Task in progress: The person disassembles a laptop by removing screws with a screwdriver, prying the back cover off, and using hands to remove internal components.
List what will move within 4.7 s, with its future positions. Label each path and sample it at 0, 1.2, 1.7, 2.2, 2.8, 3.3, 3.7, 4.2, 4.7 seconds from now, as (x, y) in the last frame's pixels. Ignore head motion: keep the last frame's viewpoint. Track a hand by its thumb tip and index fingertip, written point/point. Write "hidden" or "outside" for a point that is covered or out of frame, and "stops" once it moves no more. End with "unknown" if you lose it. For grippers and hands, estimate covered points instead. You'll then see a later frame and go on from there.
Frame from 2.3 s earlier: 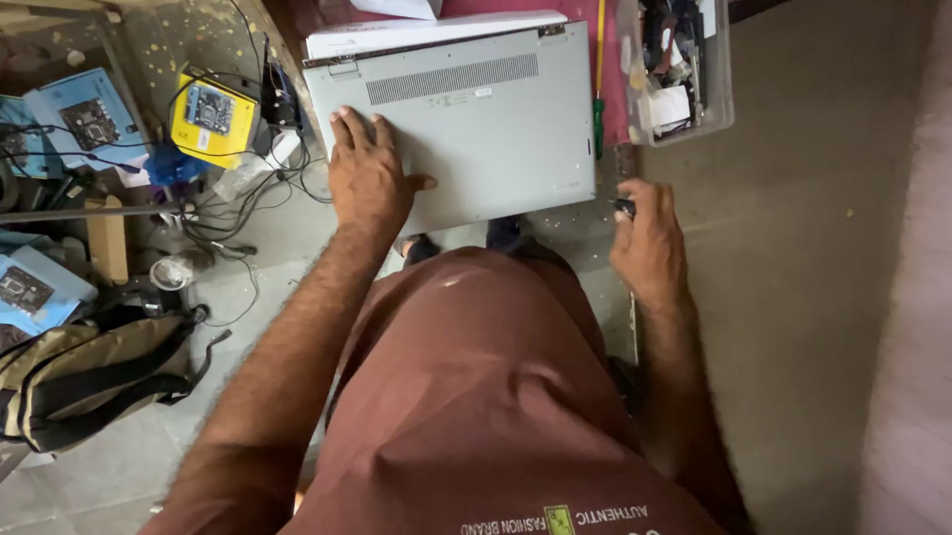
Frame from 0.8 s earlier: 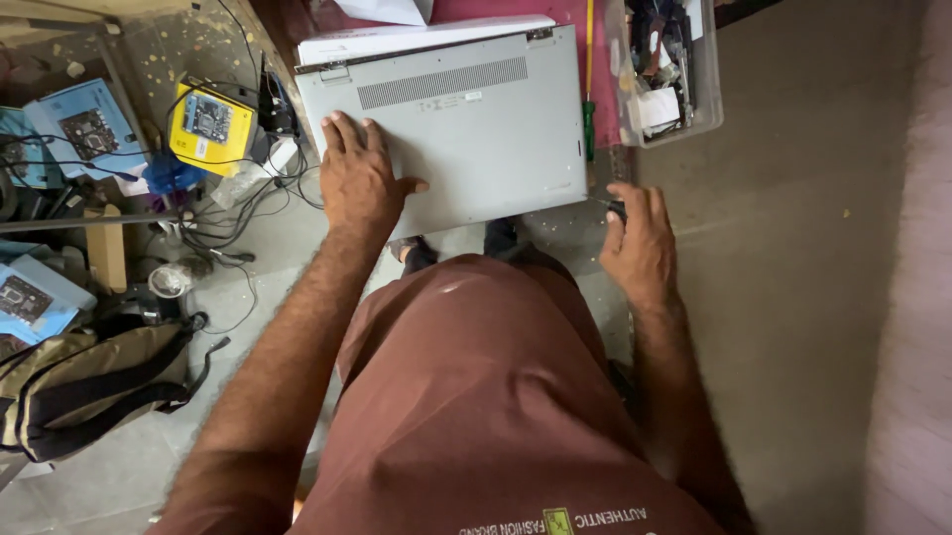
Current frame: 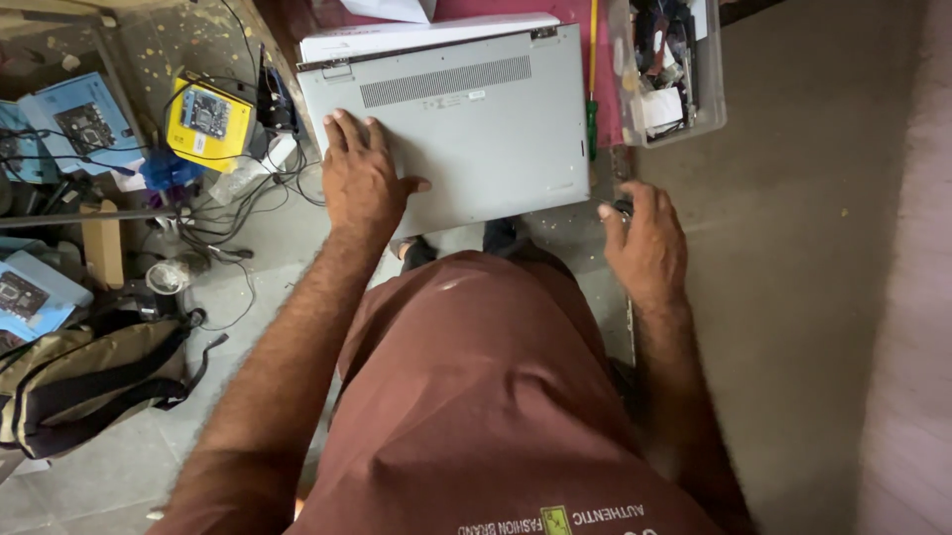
small black-handled screwdriver: (622, 208) hidden hidden hidden (640, 176) (633, 175) (639, 178) (704, 199) (711, 188)
right hand: (607, 211)/(627, 189) (614, 174)/(625, 139) (608, 170)/(620, 140) (613, 135)/(628, 107) (627, 176)/(647, 153) (629, 184)/(638, 156) (635, 187)/(646, 159) (693, 202)/(711, 176) (740, 166)/(723, 169)

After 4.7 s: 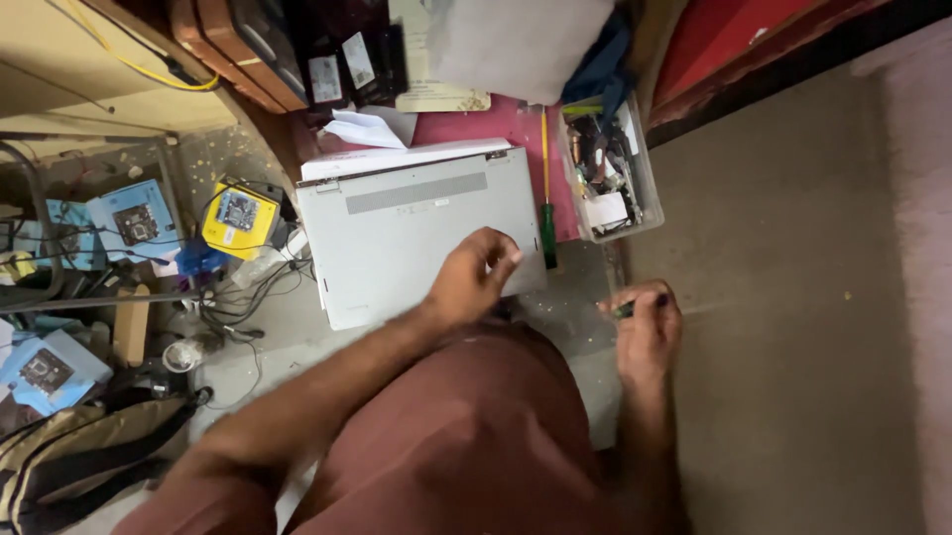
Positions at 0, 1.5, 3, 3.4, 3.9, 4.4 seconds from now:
small black-handled screwdriver: (626, 309) (528, 124) (588, 273) (597, 277) (461, 315) (446, 310)
left hand: (519, 260)/(513, 257) (328, 299)/(329, 296) (323, 304)/(324, 293) (340, 304)/(330, 298) (346, 304)/(337, 297) (352, 303)/(342, 295)
right hand: (648, 293)/(637, 294) (518, 125)/(521, 123) (564, 260)/(573, 256) (584, 279)/(593, 258) (466, 317)/(461, 308) (453, 320)/(450, 312)

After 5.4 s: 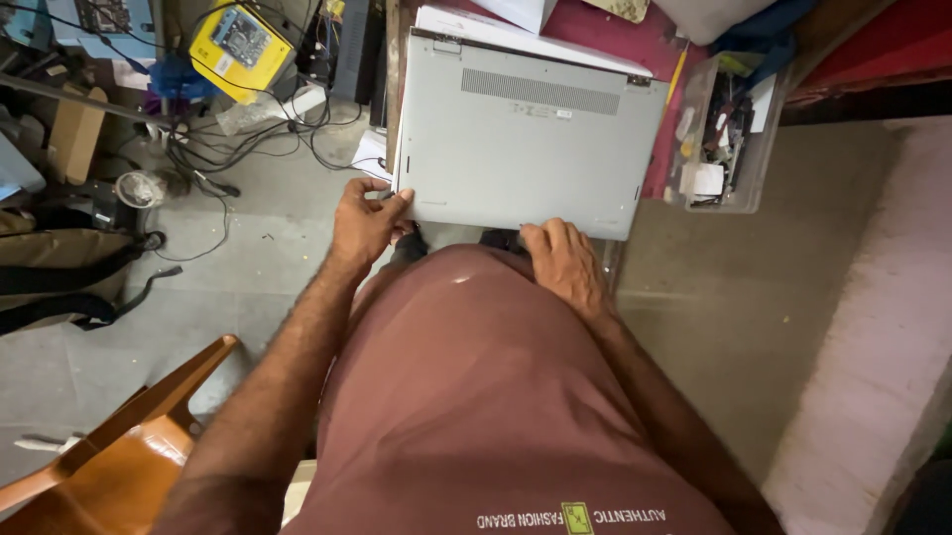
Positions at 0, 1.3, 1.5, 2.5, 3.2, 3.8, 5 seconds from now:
left hand: (407, 195)/(386, 188) (504, 241)/(532, 162) (504, 243)/(531, 163) (507, 237)/(533, 160) (504, 242)/(533, 164) (505, 243)/(531, 164) (521, 230)/(513, 223)
right hand: (520, 259)/(528, 232) (533, 248)/(533, 220) stops

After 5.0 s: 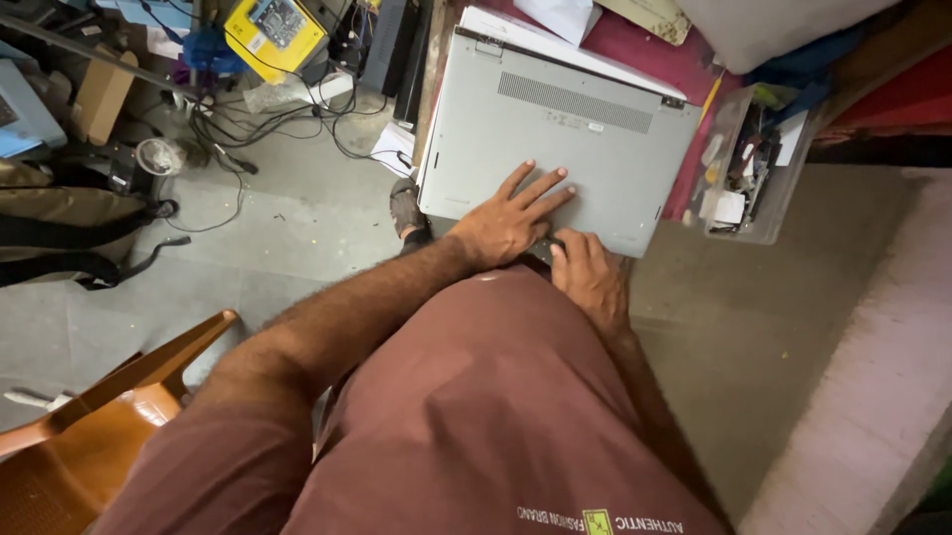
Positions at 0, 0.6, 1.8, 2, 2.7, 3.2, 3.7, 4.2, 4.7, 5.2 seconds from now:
small black-handled screwdriver: (555, 242) (552, 241) (555, 237) (602, 242) (623, 249) (604, 247) (602, 247) (601, 248) (615, 240) (637, 241)
left hand: (540, 236)/(532, 228) (541, 235)/(532, 224) (539, 236)/(538, 221) (537, 239)/(530, 224) (540, 236)/(535, 221) (543, 227)/(543, 202) (539, 245)/(530, 230) (550, 237)/(555, 200) (544, 229)/(536, 207) (525, 185)/(515, 174)
right hand: (552, 252)/(561, 230) (554, 251)/(558, 229) (554, 249)/(562, 226) (592, 241)/(610, 220) (610, 242)/(633, 222) (590, 244)/(611, 218) (585, 243)/(607, 217) (583, 247)/(606, 220) (603, 235)/(628, 213) (626, 220)/(634, 231)

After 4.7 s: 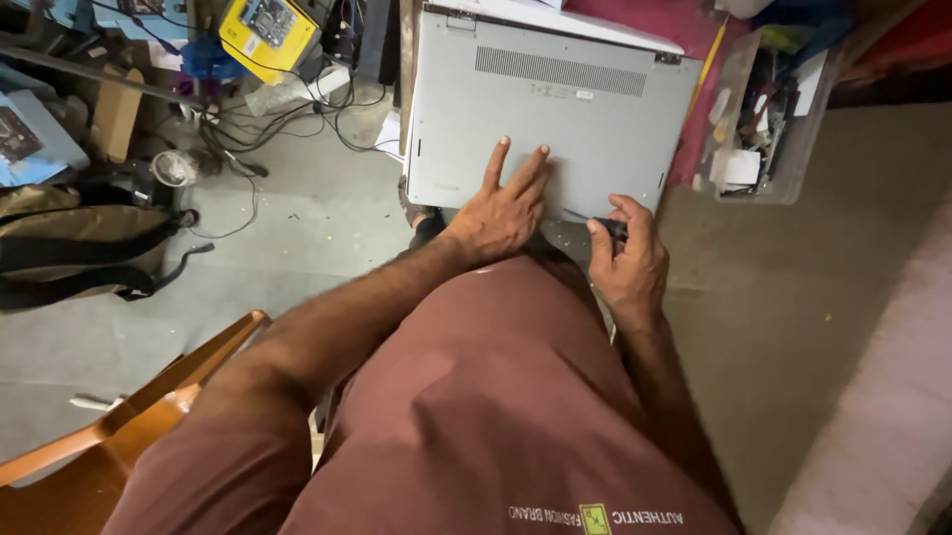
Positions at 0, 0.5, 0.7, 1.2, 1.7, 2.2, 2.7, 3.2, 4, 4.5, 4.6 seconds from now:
small black-handled screwdriver: (607, 226) (632, 225) (614, 222) (532, 175) (614, 108) (699, 39) (679, 15) (754, 19) (505, 171) (424, 121) (420, 120)
left hand: (536, 218)/(527, 196) (513, 175)/(504, 164) (508, 172)/(499, 166) (502, 168)/(496, 156) (439, 160)/(429, 149) (322, 279)/(308, 275) (376, 353)/(365, 358) (366, 313)/(352, 313) (409, 196)/(391, 170) (420, 191)/(393, 147) (421, 192)/(395, 148)
right hand: (594, 222)/(618, 197) (619, 204)/(629, 215) (626, 166)/(624, 190) (527, 171)/(531, 167) (524, 165)/(535, 164) (670, 35)/(678, 35) (655, 15)/(668, 16) (724, 7)/(726, 4) (499, 180)/(501, 156) (420, 126)/(414, 109) (418, 125)/(412, 108)

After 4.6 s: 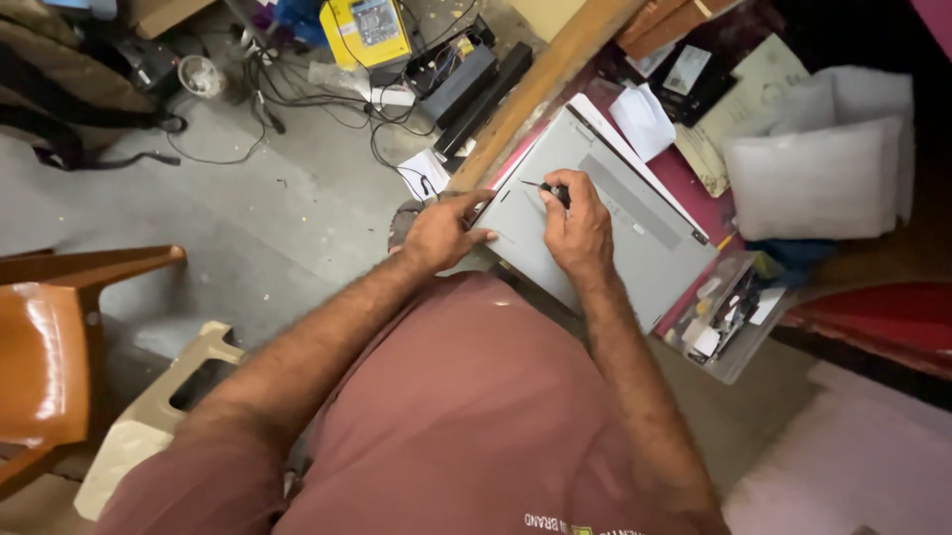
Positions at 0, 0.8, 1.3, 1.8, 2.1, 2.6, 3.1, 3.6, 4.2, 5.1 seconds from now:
small black-handled screwdriver: (553, 190) (537, 182) (534, 179) (532, 175) (529, 175) (525, 175) (525, 172) hidden hidden (519, 167)
left hand: (493, 238)/(492, 193) (496, 238)/(492, 194) (493, 240)/(490, 195) (492, 238)/(487, 192) (492, 237)/(488, 191) (498, 199)/(502, 181) (514, 183)/(519, 176) (504, 182)/(512, 177) stops
right hand: (547, 192)/(555, 179) (517, 185)/(546, 185) (522, 179)/(533, 173) (533, 175)/(535, 158) (527, 171)/(533, 153) (523, 181)/(527, 162) (527, 181)/(528, 154) (524, 173)/(537, 162) (521, 177)/(539, 166) (520, 181)/(526, 157)

